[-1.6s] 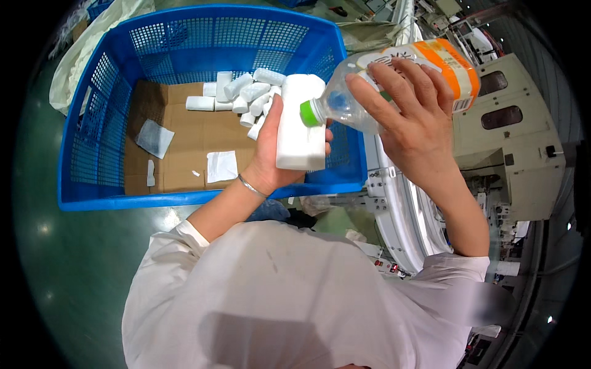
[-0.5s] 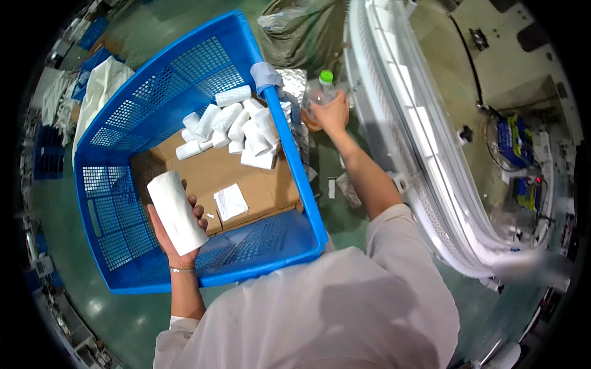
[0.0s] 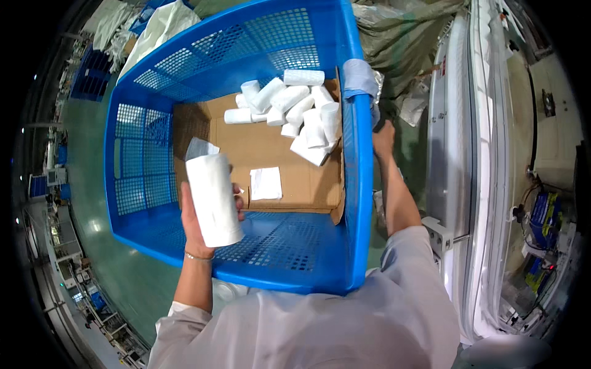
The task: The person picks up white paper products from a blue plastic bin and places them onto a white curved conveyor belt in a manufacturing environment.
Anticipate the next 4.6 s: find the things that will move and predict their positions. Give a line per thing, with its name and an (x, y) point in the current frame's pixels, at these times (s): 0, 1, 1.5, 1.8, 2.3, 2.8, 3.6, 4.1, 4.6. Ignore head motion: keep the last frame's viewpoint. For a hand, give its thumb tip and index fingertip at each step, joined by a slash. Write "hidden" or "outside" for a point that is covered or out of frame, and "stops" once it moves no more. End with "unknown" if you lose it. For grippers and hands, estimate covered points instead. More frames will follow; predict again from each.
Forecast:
white paper roll: (214, 199) (228, 245) (252, 192) (291, 134) (334, 165) (289, 173) (270, 164) (288, 155) (279, 193)
white paper roll: hidden hidden hidden hidden (272, 103) (273, 109) (267, 193) (278, 185) (271, 183)
white paper roll: hidden hidden hidden hidden hidden hidden (291, 100) (305, 96) (263, 112)
white paper roll: hidden hidden hidden hidden hidden hidden hidden (318, 110) (273, 117)
left hand: (183, 183)/(227, 168) (192, 211)/(235, 200) (174, 200)/(168, 181) (201, 178)/(202, 181) (276, 108)/(259, 99) (260, 121)/(269, 116) (278, 100)/(272, 107) (314, 98)/(296, 100) (250, 113)/(260, 115)
right hand: (371, 127)/(389, 119) (214, 227)/(218, 202) (290, 169)/(284, 146) (342, 131)/(323, 122) (375, 140)/(359, 129) (306, 150)/(325, 139) (272, 190)/(289, 164) (280, 185)/(301, 160) (268, 176)/(289, 144)

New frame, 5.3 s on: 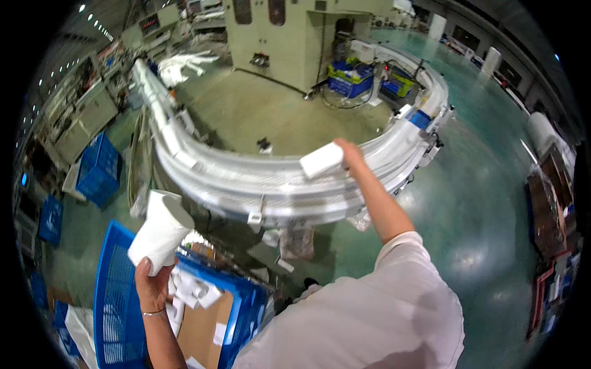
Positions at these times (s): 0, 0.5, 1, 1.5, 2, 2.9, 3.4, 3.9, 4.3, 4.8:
white paper roll: (321, 161) (355, 170) hidden hidden hidden hidden hidden hidden hidden hidden
white paper roll: (321, 161) (355, 170) hidden hidden hidden hidden hidden hidden hidden hidden
white paper roll: (161, 240) (312, 167) (321, 164) hidden hidden hidden hidden hidden hidden hidden
white paper roll: (163, 205) (308, 153) (365, 155) (338, 175) hidden hidden hidden hidden hidden hidden
white paper roll: (160, 312) (160, 312) (160, 312) (160, 312) (160, 312) (169, 312) (194, 328) (207, 319) (215, 315) (215, 315)
white paper roll: (172, 332) (172, 332) (172, 332) (172, 332) (172, 332) (172, 332) (196, 341) (197, 333) (211, 330) (202, 324)
left hand: (144, 260)/(151, 238) (296, 171)/(290, 166) (318, 172)/(315, 163) (278, 180)/(280, 173) (146, 328)/(139, 329) (177, 313)/(168, 318) (199, 334)/(185, 328) (218, 325)/(192, 321) (209, 322)/(207, 331) (206, 321)/(208, 321)
right hand: (335, 142)/(336, 146) (361, 150)/(369, 147) (370, 151)/(373, 144) (346, 156)/(348, 151) (196, 287)/(186, 282) (196, 287)/(190, 285) stops

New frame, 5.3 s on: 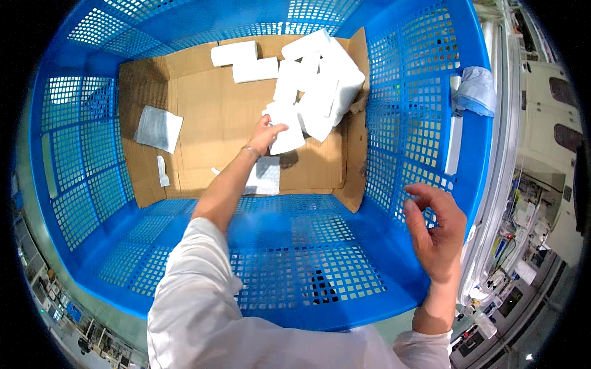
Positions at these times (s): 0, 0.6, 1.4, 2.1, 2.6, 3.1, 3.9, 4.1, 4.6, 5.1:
white paper roll: (292, 124) (404, 179) (438, 193) (395, 155) (478, 262) (422, 368) (421, 364) (399, 339) (409, 340) (431, 330)
white paper roll: (283, 129) (448, 199) (481, 212) (493, 202) (512, 269) outside outside outside (484, 315) (484, 306)
white paper roll: (234, 54) (234, 54) (223, 88) (243, 93) (210, 9) (479, 311) (499, 357) (478, 295) (449, 290) (459, 276)
white paper roll: (255, 70) (255, 70) (255, 70) (257, 117) outside (511, 323) (530, 328) (516, 279) (481, 277) (482, 264)
left hand: (288, 128)/(284, 118) (356, 108)/(379, 91) (228, 92)/(215, 88) (248, 103)/(249, 100) (220, 23)/(262, 8) (475, 329)/(481, 296) (489, 343)/(513, 321) (466, 307)/(478, 281) (461, 300)/(470, 274) (465, 300)/(473, 276)
right hand: (411, 205)/(414, 190) (446, 238)/(423, 177) (488, 265)/(490, 233) (435, 225)/(415, 193) (493, 283)/(487, 236) outside/(446, 354) outside outside/(462, 341) (471, 310)/(479, 299) (481, 306)/(480, 303)

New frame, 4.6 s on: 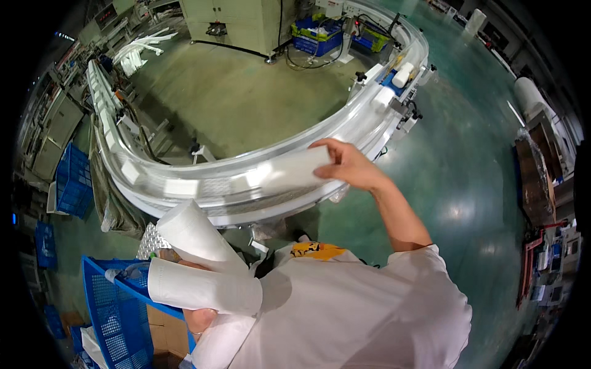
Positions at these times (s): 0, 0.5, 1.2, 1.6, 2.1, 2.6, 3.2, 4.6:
white paper roll: (222, 341) (245, 307) (285, 280) (291, 271) (291, 268) (275, 262) (275, 160) hidden
white paper roll: (295, 170) (360, 106) hidden hidden hidden hidden hidden hidden
white paper roll: (204, 287) (227, 245) (266, 219) (279, 209) (311, 172) (284, 159) hidden hidden
white paper roll: (201, 238) (237, 188) (266, 164) (321, 122) (236, 171) hidden hidden hidden
left hand: (218, 268)/(206, 248) (237, 246)/(220, 231) (288, 228)/(267, 204) (306, 214)/(277, 174) (326, 199)/(320, 182) (265, 234)/(267, 201) (171, 309)/(170, 303) (168, 327)/(164, 304)
right hand: (318, 174)/(311, 151) (375, 98)/(379, 93) (328, 123)/(320, 107) (325, 110)/(323, 100) (317, 175)/(291, 147) (308, 154)/(300, 136) (286, 153)/(282, 142) (149, 319)/(129, 308)

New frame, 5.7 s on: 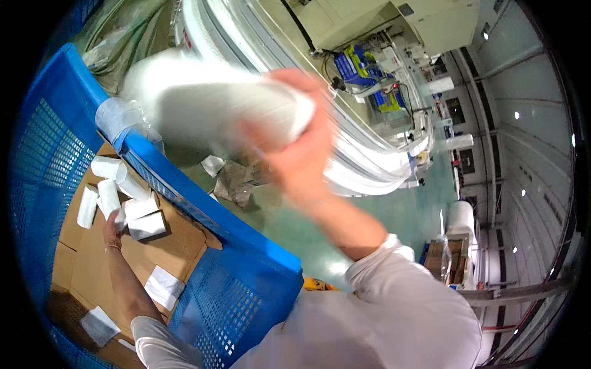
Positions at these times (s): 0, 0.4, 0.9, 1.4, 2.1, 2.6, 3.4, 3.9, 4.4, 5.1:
white paper roll: (220, 106) (342, 134) hidden hidden hidden hidden hidden hidden hidden hidden
white paper roll: (110, 198) (60, 236) (373, 153) (366, 124) (311, 76) hidden hidden hidden hidden hidden
white paper roll: (119, 218) (73, 236) (326, 116) (356, 161) (330, 125) hidden hidden hidden hidden hidden
white paper roll: hidden hidden hidden hidden hidden (157, 237) (122, 184) (151, 219) (142, 219) hidden
white paper roll: hidden hidden hidden hidden hidden (145, 212) (145, 212) (150, 236) (145, 240) hidden
white paper roll: hidden hidden hidden hidden hidden (155, 243) (155, 243) (155, 243) (155, 243) (173, 252)
left hand: (123, 205)/(127, 206) (68, 258)/(72, 244) (363, 169)/(355, 133) (359, 134)/(344, 118) (290, 60)/(273, 38) (106, 261)/(90, 252) (145, 174)/(134, 177) (159, 233)/(156, 214) (158, 226)/(153, 220) unknown
right hand: (203, 163)/(226, 103) (357, 136)/(354, 137) (378, 130)/(352, 111) (379, 150)/(361, 151) (378, 160)/(371, 152) (291, 288)/(277, 289) (254, 278)/(237, 273) (258, 282)/(241, 277) (258, 278)/(238, 272) (181, 244)/(172, 239)

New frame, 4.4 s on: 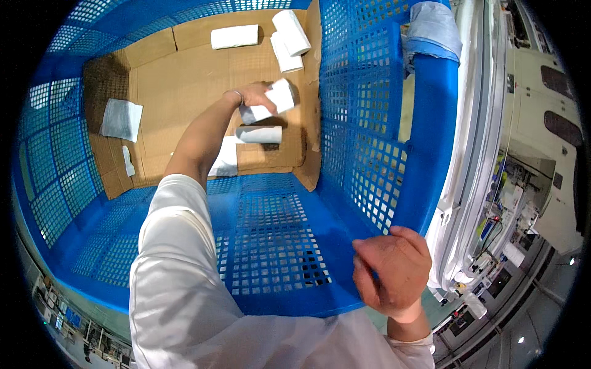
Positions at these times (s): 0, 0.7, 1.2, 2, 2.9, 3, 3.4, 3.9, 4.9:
white paper roll: (279, 95) (31, 245) hidden outside (494, 356) (492, 349) (478, 301) (473, 269) hidden
white paper roll: (258, 112) (60, 138) (41, 243) (496, 321) (494, 320) (490, 316) (490, 310) hidden hidden
white paper roll: (259, 135) (257, 145) (188, 91) (467, 281) (446, 267) (445, 260) hidden hidden hidden
right hand: (361, 261)/(361, 244) (271, 146)/(267, 134) (212, 123)/(216, 103) (457, 285)/(464, 272) (452, 275)/(454, 269) (452, 266)/(453, 262) (466, 274)/(468, 252) (463, 276)/(469, 256) (348, 241)/(350, 220)

